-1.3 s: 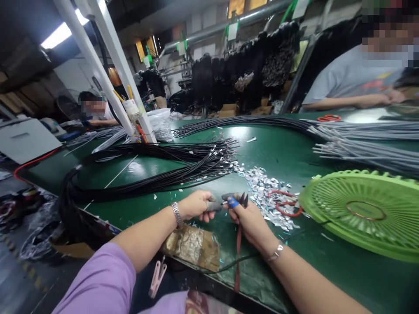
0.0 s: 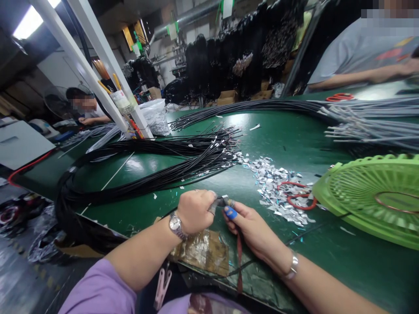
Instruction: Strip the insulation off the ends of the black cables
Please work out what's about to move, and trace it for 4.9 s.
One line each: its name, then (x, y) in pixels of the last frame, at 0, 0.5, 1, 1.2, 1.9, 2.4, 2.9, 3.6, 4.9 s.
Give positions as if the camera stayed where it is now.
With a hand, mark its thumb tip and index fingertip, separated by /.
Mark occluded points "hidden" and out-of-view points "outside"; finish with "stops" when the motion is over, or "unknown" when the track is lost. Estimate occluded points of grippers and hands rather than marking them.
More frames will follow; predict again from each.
black cable: (219, 199) (218, 199) (222, 204) (221, 211) (223, 205) (224, 205) (223, 206) (223, 212) (224, 209)
small snips with red strap: (234, 217) (234, 215) (241, 206) (237, 207) (242, 211) (243, 209) (245, 207) (257, 194) (245, 201)
left hand: (207, 206)/(212, 203) (217, 200)/(214, 203) (219, 205)/(214, 207) (218, 213)/(214, 215) (225, 206)/(216, 207) (227, 206)/(216, 209) (225, 209)/(217, 208) (221, 215)/(218, 217) (227, 209)/(218, 213)
right hand: (222, 204)/(224, 216) (221, 206)/(227, 219) (225, 204)/(226, 207) (221, 206)/(232, 216) (228, 210)/(224, 198) (229, 206)/(228, 196) (226, 208)/(231, 200) (238, 194)/(240, 192) (226, 198)/(232, 205)

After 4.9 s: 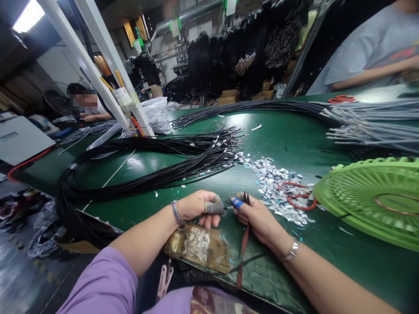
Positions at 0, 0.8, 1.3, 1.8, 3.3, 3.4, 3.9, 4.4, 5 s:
black cable: (226, 208) (224, 209) (221, 201) (222, 204) (223, 203) (223, 206) (218, 188) (222, 195) (222, 195)
small snips with red strap: (246, 201) (242, 207) (242, 206) (245, 206) (247, 204) (243, 204) (235, 202) (232, 201) (241, 197)
left hand: (229, 208)/(219, 211) (217, 215)/(215, 216) (218, 206)/(214, 209) (213, 208)/(212, 211) (222, 206)/(216, 210) (223, 208)/(217, 212) (220, 189)/(213, 195) (225, 197)/(215, 202) (227, 197)/(215, 201)
right hand: (228, 197)/(233, 204) (223, 210)/(229, 213) (223, 208)/(223, 208) (223, 206)/(229, 210) (227, 207)/(230, 205) (230, 211)/(231, 208) (228, 204)/(225, 202) (230, 204)/(225, 204) (227, 198)/(227, 196)

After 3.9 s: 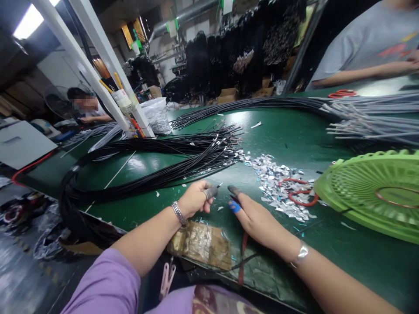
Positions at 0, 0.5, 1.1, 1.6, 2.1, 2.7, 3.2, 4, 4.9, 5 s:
black cable: (218, 187) (222, 194) (223, 194) (226, 202) (224, 208) (224, 210) (223, 212) (217, 215) (220, 205) (221, 204)
small snips with red strap: (236, 200) (233, 199) (242, 195) (244, 199) (242, 203) (242, 202) (247, 197) (237, 227) (238, 201) (240, 200)
left hand: (221, 187)/(214, 194) (226, 196)/(216, 200) (227, 194)/(216, 199) (228, 206)/(220, 207) (224, 214)/(219, 214) (221, 214)/(218, 216) (223, 217)/(219, 215) (225, 223)/(220, 222) (220, 208)/(215, 209) (220, 207)/(214, 208)
right hand: (229, 202)/(226, 200) (231, 202)/(226, 202) (228, 196)/(228, 194) (228, 201)/(229, 203) (229, 213)/(230, 210) (226, 212)/(231, 207) (234, 195)/(234, 206) (239, 224)/(235, 237) (235, 197)/(234, 210) (233, 199)/(230, 207)

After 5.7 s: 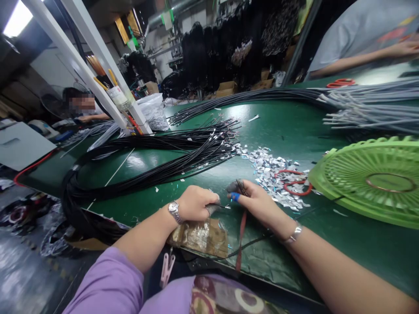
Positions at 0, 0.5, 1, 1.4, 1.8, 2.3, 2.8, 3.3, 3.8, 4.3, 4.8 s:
black cable: (222, 207) (221, 209) (222, 207) (222, 207) (222, 207) (221, 206) (220, 206) (219, 202) (218, 194) (219, 187) (219, 187)
small snips with red strap: (240, 189) (233, 198) (236, 192) (237, 192) (237, 193) (240, 198) (232, 208) (230, 204) (236, 193) (238, 192) (228, 192)
left hand: (213, 207)/(211, 209) (212, 211)/(210, 213) (211, 207)/(210, 209) (212, 207)/(210, 208) (211, 207)/(210, 208) (210, 206)/(210, 208) (209, 206)/(211, 208) (213, 202)/(212, 204) (218, 198)/(213, 200) (223, 185)/(216, 197) (223, 188)/(216, 197)
right hand: (225, 193)/(229, 192) (225, 208)/(226, 202) (224, 199)/(226, 198) (223, 203)/(227, 198) (223, 202)/(227, 199) (224, 199)/(228, 200) (234, 207)/(233, 219) (230, 203)/(235, 216) (224, 196)/(228, 199) (226, 190)/(225, 195) (232, 195)/(224, 195)

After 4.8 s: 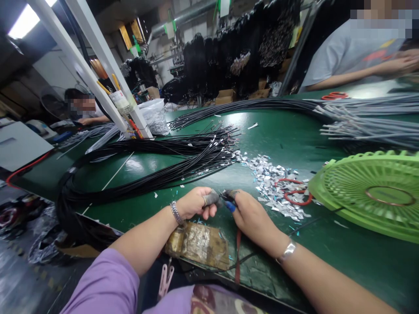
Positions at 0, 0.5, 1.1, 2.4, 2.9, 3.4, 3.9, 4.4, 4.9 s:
black cable: (220, 194) (216, 194) (217, 199) (218, 197) (222, 203) (222, 205) (218, 194) (219, 196) (218, 199)
small snips with red strap: (229, 200) (233, 201) (232, 211) (231, 211) (242, 205) (238, 202) (236, 201) (230, 202) (227, 204)
left hand: (224, 196)/(217, 205) (214, 197)/(211, 205) (205, 206)/(212, 197) (220, 196)/(211, 203) (225, 202)/(216, 209) (221, 206)/(214, 208) (221, 195)/(211, 201) (222, 194)/(212, 200) (220, 197)/(213, 204)
right hand: (233, 203)/(225, 203) (229, 202)/(230, 209) (226, 203)/(225, 216) (224, 204)/(228, 218) (235, 203)/(226, 192) (225, 206)/(226, 196) (227, 200)/(227, 199) (222, 202)/(216, 205) (223, 206)/(221, 213)

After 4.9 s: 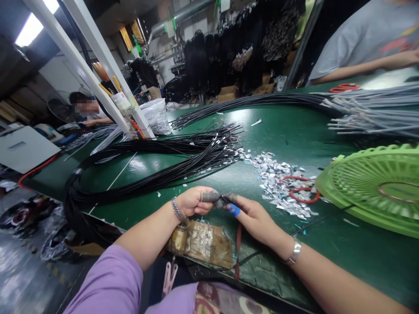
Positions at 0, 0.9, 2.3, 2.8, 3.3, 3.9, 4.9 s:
small snips with red strap: (230, 202) (235, 204) (245, 196) (234, 200) (231, 199) (230, 198) (242, 199)
left hand: (222, 196)/(216, 203) (227, 201)/(217, 206) (217, 198)/(215, 202) (223, 189)/(215, 198) (226, 195)/(216, 201) (218, 199)/(213, 204) (211, 202)/(217, 199)
right hand: (226, 205)/(224, 211) (225, 206)/(222, 203) (231, 202)/(234, 196) (231, 203)/(225, 201) (237, 205)/(228, 206) (237, 205)/(228, 206) (229, 199)/(234, 207)

